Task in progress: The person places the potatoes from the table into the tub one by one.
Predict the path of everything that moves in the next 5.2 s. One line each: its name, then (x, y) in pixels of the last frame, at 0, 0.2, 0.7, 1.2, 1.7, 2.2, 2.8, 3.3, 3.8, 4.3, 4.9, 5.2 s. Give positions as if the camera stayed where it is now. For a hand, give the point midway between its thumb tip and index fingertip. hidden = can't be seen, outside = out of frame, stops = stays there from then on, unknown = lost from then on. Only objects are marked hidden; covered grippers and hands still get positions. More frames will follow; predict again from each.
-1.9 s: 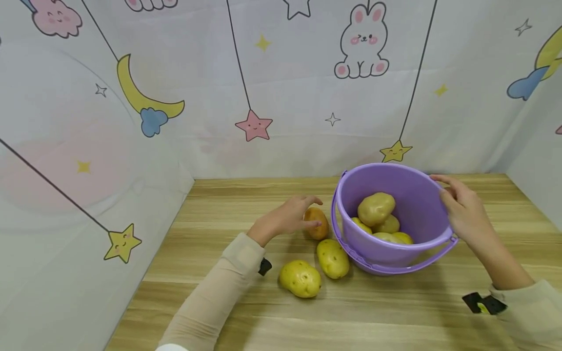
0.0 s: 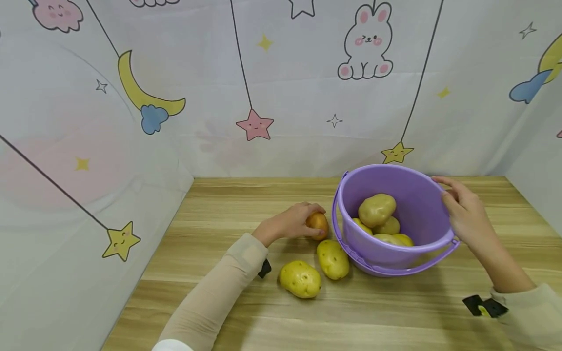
orange-brown potato: (317, 225) (317, 225) (315, 223) (312, 217) (310, 211) (309, 203) (317, 193) (332, 186) (358, 190) (369, 199) (375, 208) (375, 211)
left hand: (319, 222) (319, 222) (317, 219) (315, 215) (313, 211) (312, 202) (320, 192) (334, 186) (360, 190) (373, 197) (379, 210) (379, 211)

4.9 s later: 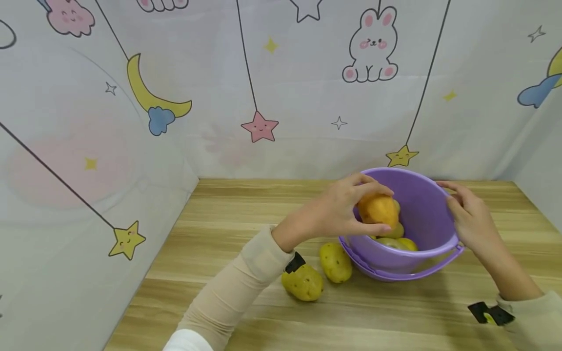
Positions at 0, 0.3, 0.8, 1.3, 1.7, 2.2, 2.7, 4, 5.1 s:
orange-brown potato: (378, 212) (378, 214) (369, 229) stops
left hand: (382, 214) (382, 215) (377, 210) (364, 207) (352, 209) (328, 220) (315, 234) (306, 276) (303, 283)

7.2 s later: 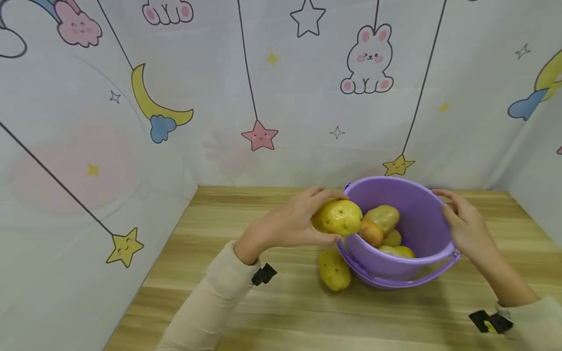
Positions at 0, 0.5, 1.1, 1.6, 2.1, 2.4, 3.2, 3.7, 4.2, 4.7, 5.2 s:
yellow spotted potato: (338, 217) (372, 213) (387, 224) (406, 238) stops
left hand: (338, 218) (369, 215) (385, 225) (388, 229) (378, 230) (361, 237) (335, 246) (335, 251) (335, 257) (336, 265) (334, 266)

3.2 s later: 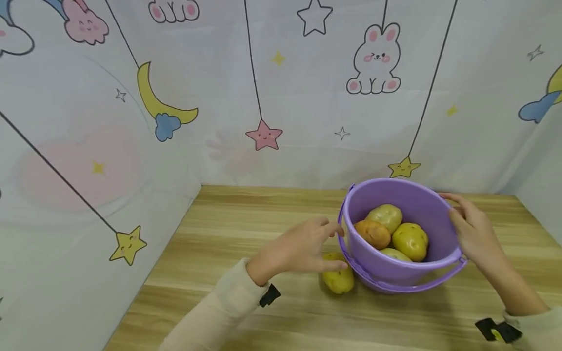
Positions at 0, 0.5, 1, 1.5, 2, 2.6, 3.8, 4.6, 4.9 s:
yellow spotted potato: (337, 274) (337, 274) (339, 275) (340, 275) (338, 273) (329, 260) (318, 233) (339, 209) (359, 207)
left hand: (338, 249) (338, 254) (338, 260) (339, 269) (337, 269) (329, 259) (320, 232) (340, 208) (361, 205)

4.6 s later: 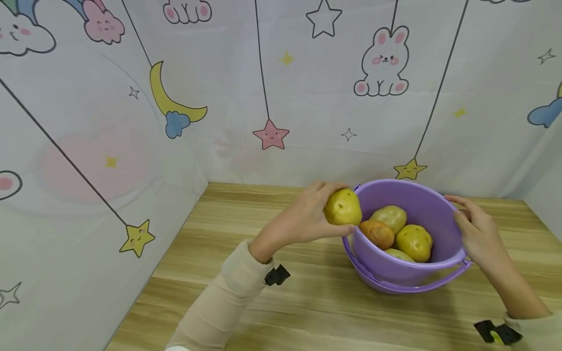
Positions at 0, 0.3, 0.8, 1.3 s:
yellow spotted potato: (342, 209) (363, 207) (400, 223) (411, 235)
left hand: (344, 208) (365, 206) (403, 222) (412, 232)

